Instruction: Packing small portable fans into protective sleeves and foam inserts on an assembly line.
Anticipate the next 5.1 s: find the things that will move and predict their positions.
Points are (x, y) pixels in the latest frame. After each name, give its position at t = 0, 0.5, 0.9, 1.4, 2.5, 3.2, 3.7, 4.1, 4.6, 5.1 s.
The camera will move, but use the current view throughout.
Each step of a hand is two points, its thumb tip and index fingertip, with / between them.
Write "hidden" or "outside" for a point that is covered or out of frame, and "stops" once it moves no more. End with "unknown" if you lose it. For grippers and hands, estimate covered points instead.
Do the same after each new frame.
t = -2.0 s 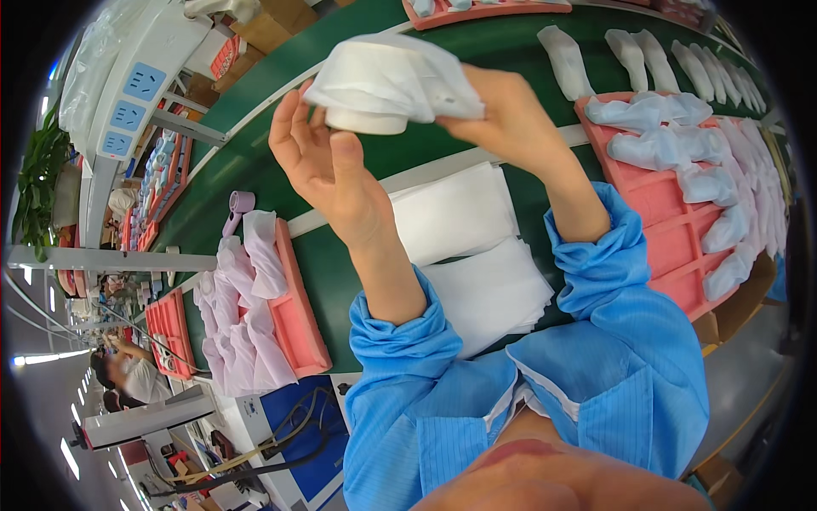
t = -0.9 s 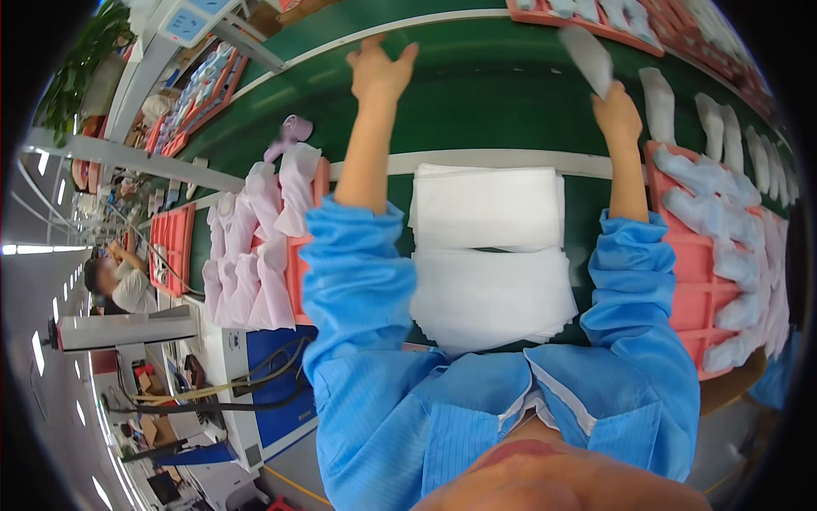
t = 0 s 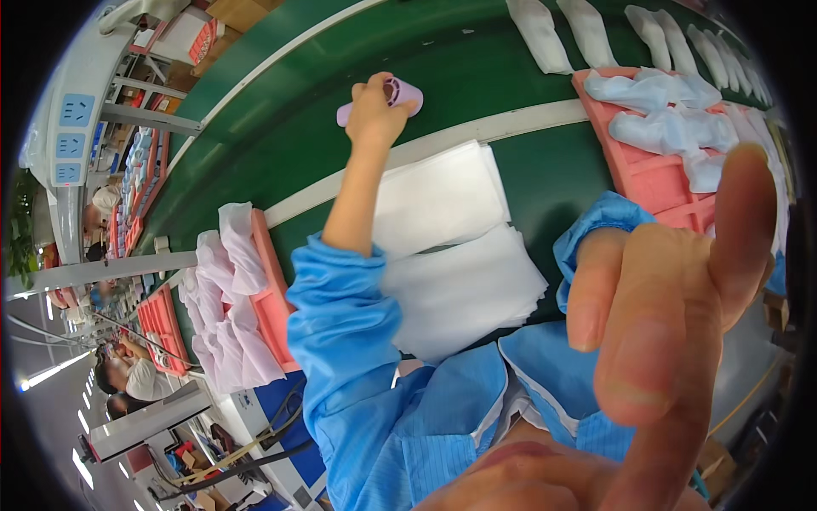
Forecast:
purple handheld fan: (383, 102) (398, 101) (397, 100) (405, 98) (411, 98) (441, 56) (455, 51) (507, 99) (492, 147) (394, 141)
single white protective sleeve: hidden hidden hidden hidden hidden (438, 205) (403, 203) (415, 187) (402, 190) (321, 146)
left hand: (408, 111)/(383, 83) (437, 100)/(404, 76) (436, 103)/(407, 75) (445, 105)/(417, 75) (442, 113)/(416, 82) (383, 84)/(342, 50) (468, 172)/(456, 168) (388, 141)/(387, 146) (361, 154)/(364, 158) (277, 167)/(287, 152)
right hand: (724, 406)/(760, 342) (681, 371)/(735, 198) (655, 265)/(659, 51) (528, 208)/outside (527, 192)/outside (457, 85)/(447, 19) (489, 88)/(484, 13) (566, 133)/(527, 39) (547, 193)/(500, 108) (409, 165)/(333, 119)

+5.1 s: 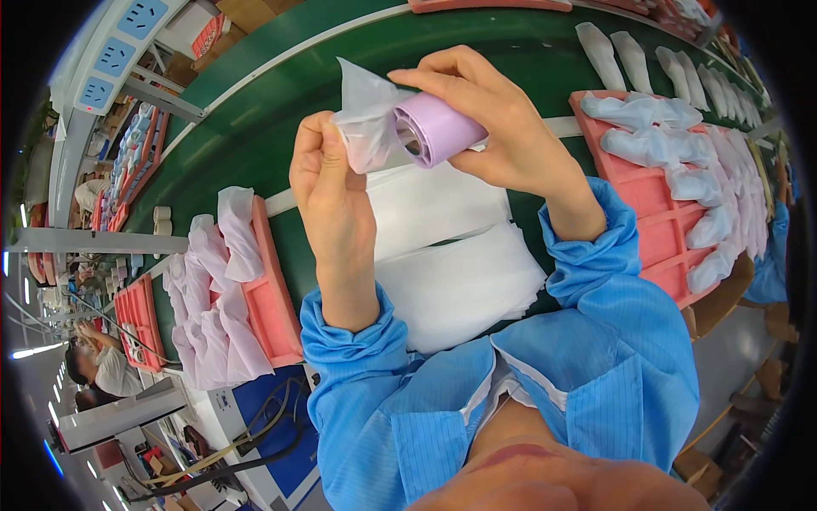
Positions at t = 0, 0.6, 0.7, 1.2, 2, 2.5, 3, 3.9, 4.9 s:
purple handheld fan: (424, 129) (425, 102) (383, 129) (349, 105) (250, 274) (267, 345) (275, 346) (273, 337) (273, 337)
single white protective sleeve: (368, 118) (419, 105) (362, 124) (357, 94) (256, 278) (268, 349) (275, 348) (274, 340) (274, 340)
left hand: (329, 124)/(338, 115) (423, 140)/(402, 77) (416, 136)/(374, 82) (395, 145)/(317, 111) (290, 239)/(252, 205) (280, 286)/(239, 283) (288, 284)/(271, 275) (211, 263)/(198, 265) (199, 295)/(177, 296)
right hand: (445, 146)/(397, 89) (419, 138)/(412, 61) (423, 163)/(401, 76) (433, 124)/(426, 92) (443, 227)/(397, 171) (462, 163)/(424, 126) (474, 165)/(435, 130) unknown

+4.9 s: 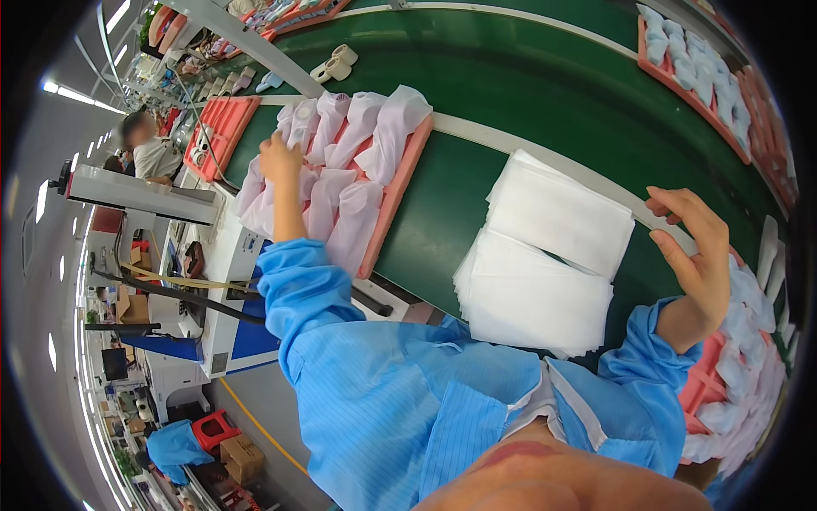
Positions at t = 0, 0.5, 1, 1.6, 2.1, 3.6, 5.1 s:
left hand: (298, 147)/(277, 135) (281, 152)/(267, 153) (294, 144)/(275, 126) (507, 344)/(520, 304) (488, 288)/(482, 263) (517, 322)/(533, 285) (516, 185)/(503, 153)
right hand: (655, 237)/(653, 191) (652, 236)/(648, 188) (664, 240)/(667, 200) (641, 251)/(642, 206) (560, 306)/(561, 285) (557, 284)/(571, 268) (614, 239)/(636, 221)

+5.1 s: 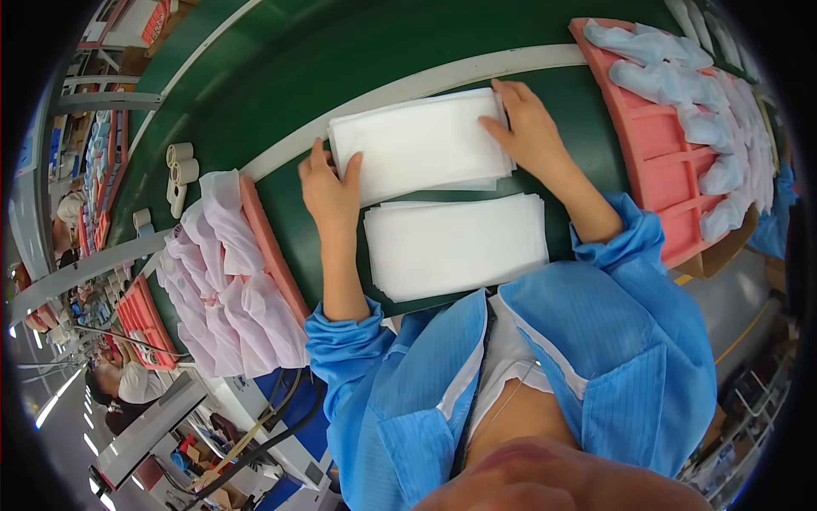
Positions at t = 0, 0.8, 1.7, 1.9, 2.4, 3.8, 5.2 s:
stack of white sleeves: (456, 245) (456, 245) (460, 266) (459, 268) (420, 134) (428, 122) (428, 122)
left hand: (358, 155)/(323, 140) (363, 156)/(323, 136) (423, 254)/(388, 228) (415, 274)/(397, 253) (359, 131)/(345, 125) unknown
right hand: (487, 115)/(495, 79) (509, 101)/(503, 75) (470, 250)/(460, 243) (474, 247)/(468, 238) (465, 114)/(467, 88) (468, 77)/(465, 65) (292, 271)/(223, 231)

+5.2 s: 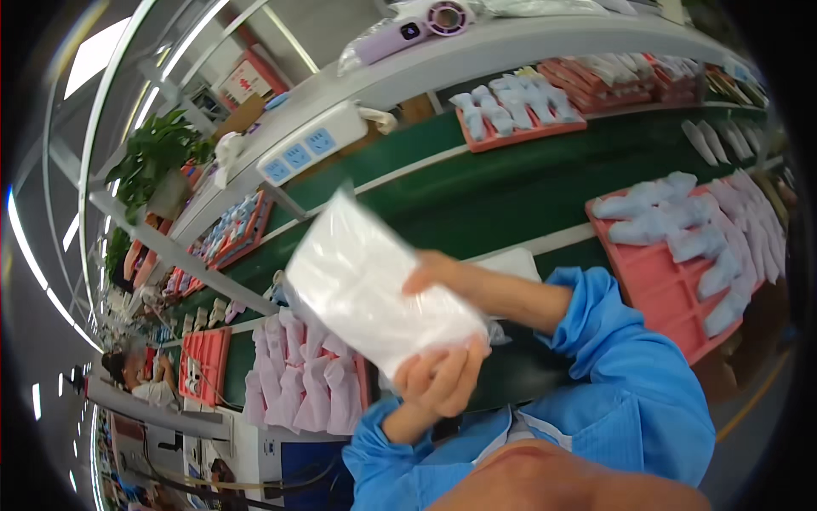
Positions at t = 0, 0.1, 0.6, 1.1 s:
plastic-wrapped pack of white sleeves: (380, 291) (403, 331) (436, 372) (423, 362)
left hand: (465, 348)/(475, 342) (476, 374)/(479, 366) (428, 380)/(408, 369) (441, 367)/(434, 357)
right hand: (405, 288)/(373, 274) (416, 327)/(391, 317) (448, 358)/(440, 360) (470, 391)/(461, 377)

